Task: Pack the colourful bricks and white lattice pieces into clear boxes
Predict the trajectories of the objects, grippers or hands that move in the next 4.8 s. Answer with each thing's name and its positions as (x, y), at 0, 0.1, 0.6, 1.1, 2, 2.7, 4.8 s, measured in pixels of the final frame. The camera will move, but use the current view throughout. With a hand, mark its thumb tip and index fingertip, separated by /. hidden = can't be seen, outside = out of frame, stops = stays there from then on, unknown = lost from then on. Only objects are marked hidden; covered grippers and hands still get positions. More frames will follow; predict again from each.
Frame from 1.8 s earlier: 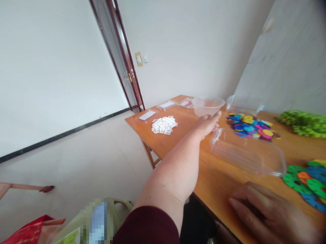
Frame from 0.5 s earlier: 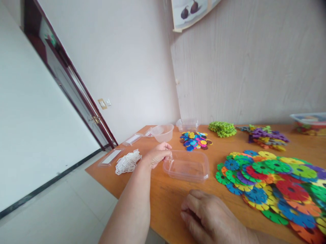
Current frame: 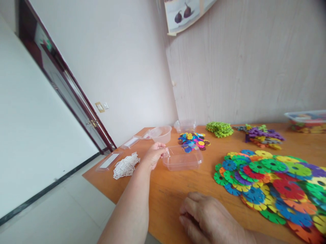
clear rectangular plastic box: (182, 157) (182, 159) (181, 160) (167, 144) (179, 157) stops
pile of white lattice pieces: (126, 166) (126, 166) (126, 166) (126, 166) (126, 166) (126, 166) (134, 170)
left hand: (168, 150)/(166, 147) (168, 150)/(166, 147) (169, 153)/(167, 154) (166, 148)/(165, 150) (166, 150)/(165, 148) (164, 144)/(163, 145) (143, 162)/(142, 157)

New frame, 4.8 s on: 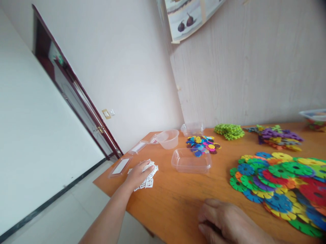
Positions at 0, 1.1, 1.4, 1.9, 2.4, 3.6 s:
clear rectangular plastic box: (191, 161) (191, 161) (191, 161) (192, 155) (193, 158) (193, 158)
pile of white lattice pieces: (145, 176) (163, 184) (163, 184) (163, 184) (164, 186) (181, 191)
left hand: (153, 167)/(151, 162) (172, 172)/(166, 169) (172, 173)/(165, 168) (172, 172)/(165, 169) (174, 173)/(167, 170) (153, 160)/(163, 155)

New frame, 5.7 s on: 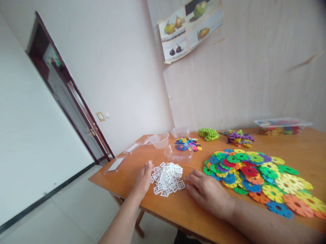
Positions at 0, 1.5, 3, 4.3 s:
right hand: (190, 185)/(188, 189) (189, 183)/(186, 187) (189, 184)/(186, 187) (176, 168)/(174, 165)

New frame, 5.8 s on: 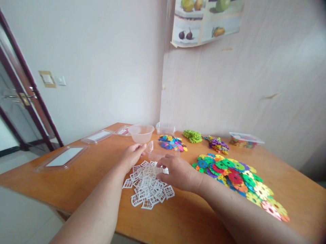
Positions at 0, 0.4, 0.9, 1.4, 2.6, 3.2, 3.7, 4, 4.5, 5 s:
right hand: (160, 176)/(158, 168) (171, 167)/(170, 166) (170, 174)/(167, 170) (169, 175)/(167, 172) (178, 177)/(177, 175) (157, 184)/(159, 176) (164, 171)/(163, 176) (173, 171)/(170, 172) (177, 161)/(177, 160) (178, 164)/(176, 165)

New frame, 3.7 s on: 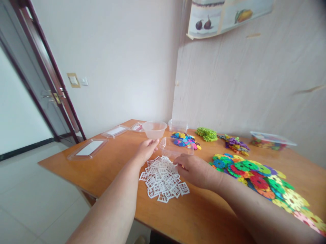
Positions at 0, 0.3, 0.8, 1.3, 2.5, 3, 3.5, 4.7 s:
right hand: (178, 167)/(177, 172) (187, 167)/(184, 169) (191, 158)/(191, 158) (192, 161)/(190, 162) (192, 182)/(190, 170) (191, 181)/(187, 170) (192, 180)/(187, 170) (194, 178)/(191, 172)

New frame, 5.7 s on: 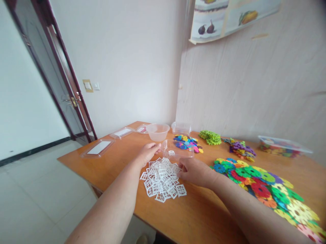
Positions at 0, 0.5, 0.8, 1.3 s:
white lattice piece: (179, 173) (182, 145) (179, 154) (179, 154)
right hand: (182, 173)/(182, 172) (187, 152)/(185, 152) (181, 171)/(174, 168) (183, 172)/(183, 171)

